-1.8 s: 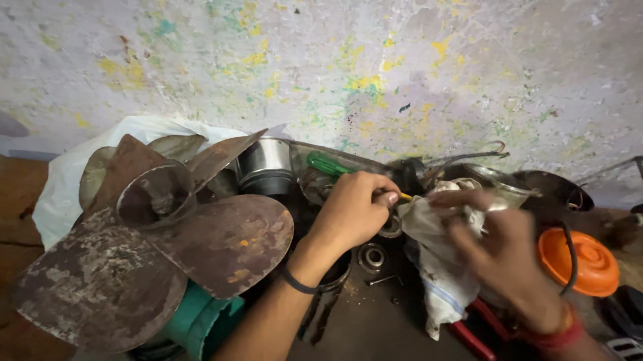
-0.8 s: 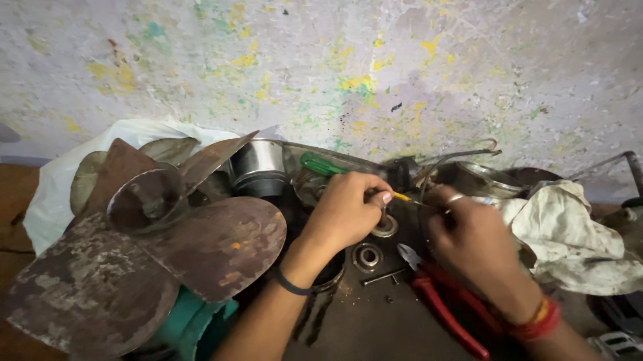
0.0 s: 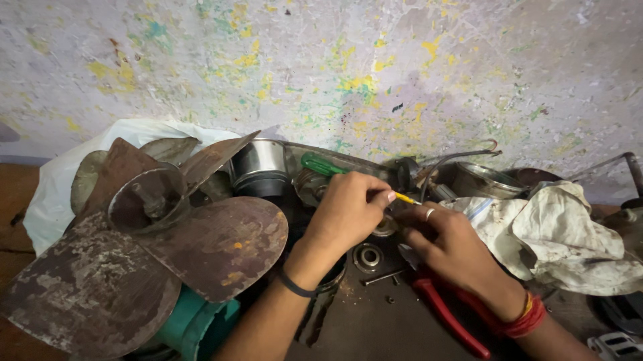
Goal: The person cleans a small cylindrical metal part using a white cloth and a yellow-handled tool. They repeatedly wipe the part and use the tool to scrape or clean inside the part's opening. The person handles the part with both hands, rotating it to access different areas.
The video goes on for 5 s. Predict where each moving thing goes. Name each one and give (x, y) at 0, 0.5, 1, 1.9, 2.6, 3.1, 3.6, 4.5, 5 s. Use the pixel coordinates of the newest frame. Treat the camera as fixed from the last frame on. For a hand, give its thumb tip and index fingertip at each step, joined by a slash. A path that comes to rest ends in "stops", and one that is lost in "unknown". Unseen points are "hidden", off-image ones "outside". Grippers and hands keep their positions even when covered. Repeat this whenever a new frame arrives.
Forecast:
small cylindrical metal part: (376, 198) (384, 209) (384, 214) (389, 213) (389, 212) (388, 213) (388, 215) stops
left hand: (392, 194)/(389, 189) (394, 196)/(390, 192) (392, 197)/(392, 193) (393, 197)/(392, 193) (399, 196)/(386, 194) (396, 197)/(388, 194) (395, 200)/(389, 197) (392, 204)/(393, 199) (402, 202)/(394, 195)
right hand: (408, 231)/(398, 215) (399, 233)/(404, 227) (394, 236)/(407, 234) (398, 235)/(403, 230) (400, 237)/(405, 230) (399, 236)/(409, 230) (399, 234)/(408, 234) (394, 237)/(403, 235) (393, 247)/(398, 232)

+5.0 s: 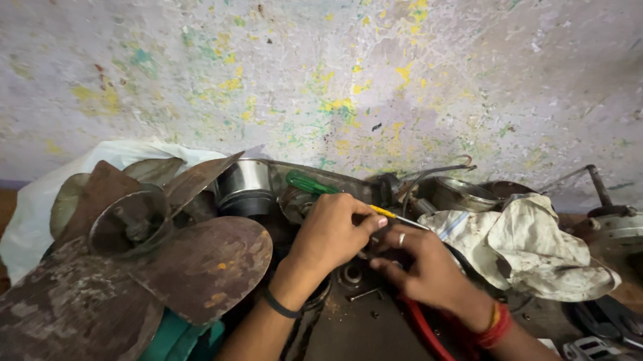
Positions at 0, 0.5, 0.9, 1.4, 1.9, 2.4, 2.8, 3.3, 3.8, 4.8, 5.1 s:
small cylindrical metal part: (371, 236) (368, 229) (368, 230) (364, 225) (363, 226) (361, 226) (362, 224) (365, 225) (363, 224) (371, 236) (371, 233)
left hand: (383, 220)/(376, 213) (376, 217)/(373, 210) (377, 219)/(377, 209) (370, 221)/(369, 218) (369, 221)/(368, 217) (368, 224)/(368, 220) (366, 225)/(368, 221) (369, 227)/(373, 222) (368, 226)/(372, 222) (381, 226)/(365, 224) (383, 222)/(374, 218)
right hand: (376, 263)/(381, 248) (388, 244)/(382, 231) (394, 247)/(383, 236) (391, 258)/(376, 249) (395, 263)/(380, 257) (391, 260)/(383, 258) (391, 256)/(384, 255) (398, 259)/(386, 254) (396, 264)/(384, 256) (384, 274)/(373, 269) (388, 272)/(375, 265)

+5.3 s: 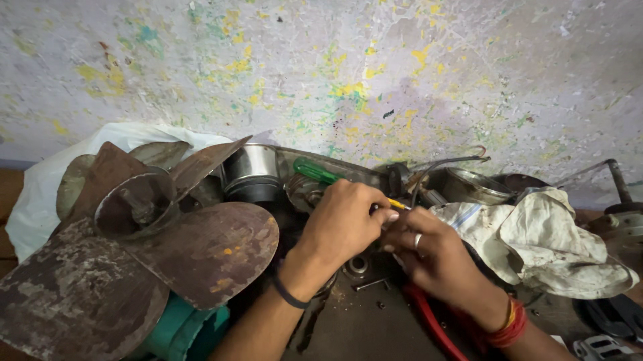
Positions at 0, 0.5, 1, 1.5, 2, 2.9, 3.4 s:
left hand: (393, 212)/(387, 206) (389, 216)/(377, 212) (387, 210)/(374, 208) (386, 210)/(376, 208) (384, 208)/(374, 207) (383, 208)/(377, 206) (381, 211)/(380, 210)

